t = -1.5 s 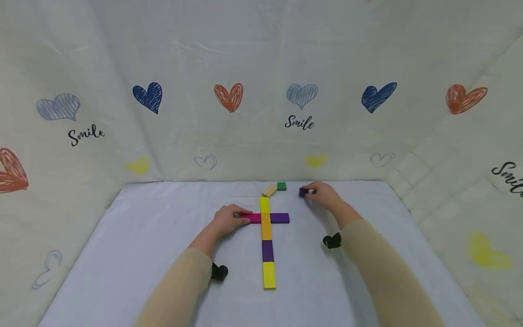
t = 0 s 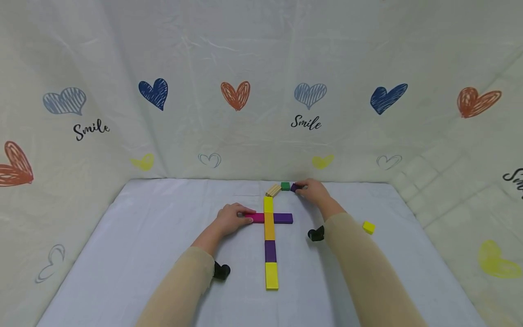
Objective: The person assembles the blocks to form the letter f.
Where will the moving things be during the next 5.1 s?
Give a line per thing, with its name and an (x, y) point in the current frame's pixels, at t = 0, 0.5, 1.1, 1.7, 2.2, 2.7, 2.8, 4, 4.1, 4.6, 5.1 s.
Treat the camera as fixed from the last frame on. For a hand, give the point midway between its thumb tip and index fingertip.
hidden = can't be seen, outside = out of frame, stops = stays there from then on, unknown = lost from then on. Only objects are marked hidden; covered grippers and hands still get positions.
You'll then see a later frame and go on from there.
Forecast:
small yellow block: (369, 227) (369, 227) (369, 227) (369, 227) (369, 227) (369, 228) (369, 228) (343, 213) (340, 211) (322, 201) (306, 195)
right hand: (304, 189) (304, 187) (311, 188) (338, 205) (365, 218) (378, 229) (378, 229) (353, 214) (349, 211) (331, 202) (316, 197)

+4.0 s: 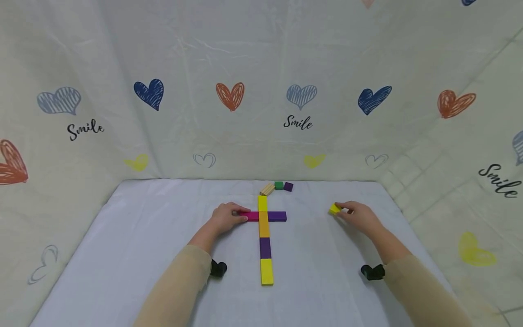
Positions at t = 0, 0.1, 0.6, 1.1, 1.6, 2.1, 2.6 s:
small yellow block: (334, 210) (331, 207) (314, 198) (299, 193) (296, 193) stops
right hand: (344, 210) (340, 208) (323, 199) (308, 194) (304, 194) stops

